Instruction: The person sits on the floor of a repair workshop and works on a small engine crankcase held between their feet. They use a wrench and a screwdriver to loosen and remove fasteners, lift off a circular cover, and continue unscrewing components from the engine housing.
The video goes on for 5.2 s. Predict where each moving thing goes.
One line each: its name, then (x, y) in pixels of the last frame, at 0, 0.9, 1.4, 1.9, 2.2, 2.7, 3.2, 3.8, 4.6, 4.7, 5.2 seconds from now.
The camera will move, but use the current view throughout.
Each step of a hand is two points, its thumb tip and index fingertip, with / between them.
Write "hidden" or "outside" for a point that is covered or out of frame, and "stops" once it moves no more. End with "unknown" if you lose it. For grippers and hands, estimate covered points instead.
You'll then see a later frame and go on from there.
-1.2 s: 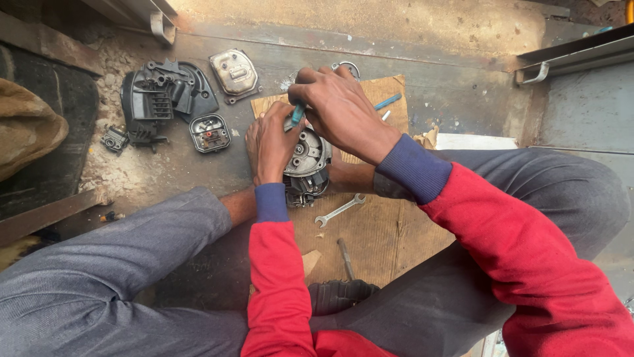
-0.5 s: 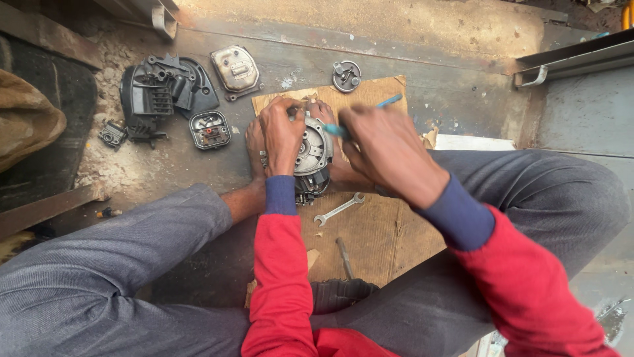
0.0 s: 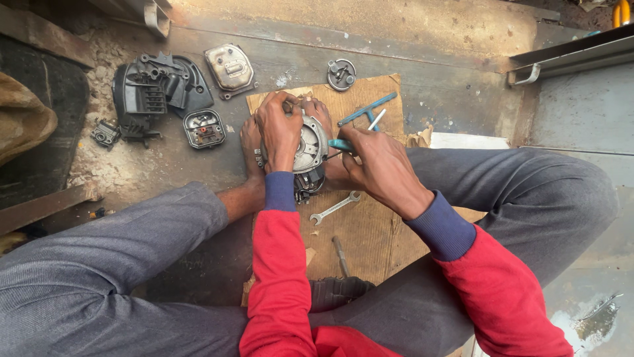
teal-handled T-shaped screwdriver with black shaft: (340, 146) (343, 141) (340, 155) (330, 156) (331, 154) (333, 155) (331, 146) stops
left hand: (296, 106)/(294, 102) (296, 106)/(289, 101) (297, 105)/(289, 100) (300, 106)/(296, 100) (299, 106)/(295, 101) (299, 107)/(297, 102) (298, 105)/(294, 99) (338, 71)/(340, 58) (394, 147)/(406, 137) (391, 144)/(403, 129) (379, 138)/(394, 122)
right hand: (348, 159)/(345, 139) (349, 147)/(344, 129) (333, 159)/(351, 160) (328, 168)/(348, 167) (338, 165)/(343, 162) (352, 169)/(342, 160) (335, 159)/(336, 150) (341, 122)/(339, 108) (390, 108)/(364, 111) (389, 106)/(363, 111) (372, 108)/(363, 96)

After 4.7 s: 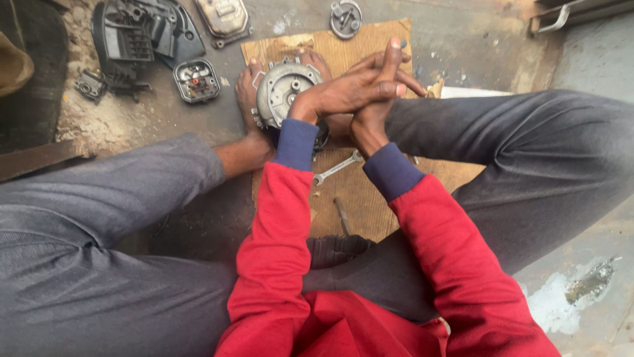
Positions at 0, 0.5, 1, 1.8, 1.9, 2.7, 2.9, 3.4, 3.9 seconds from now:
teal-handled T-shaped screwdriver with black shaft: (336, 98) (336, 98) (336, 98) (336, 98) (342, 104) (336, 117) (343, 119) (346, 115) (344, 106)
left hand: (399, 93)/(411, 78) (385, 86)/(402, 71) (378, 80)/(392, 61) (306, 101)/(314, 82) (323, 120)/(331, 102) (337, 118)/(335, 108) (333, 118)/(341, 106) (333, 116)/(339, 105) (337, 115)/(332, 106)
right hand: (397, 52)/(368, 59) (379, 53)/(369, 42) (358, 59)/(370, 39) (335, 99)/(361, 90) (336, 120)/(358, 98) (348, 132)/(340, 113) (357, 114)/(352, 104) (351, 117)/(357, 103) (349, 123)/(354, 96)

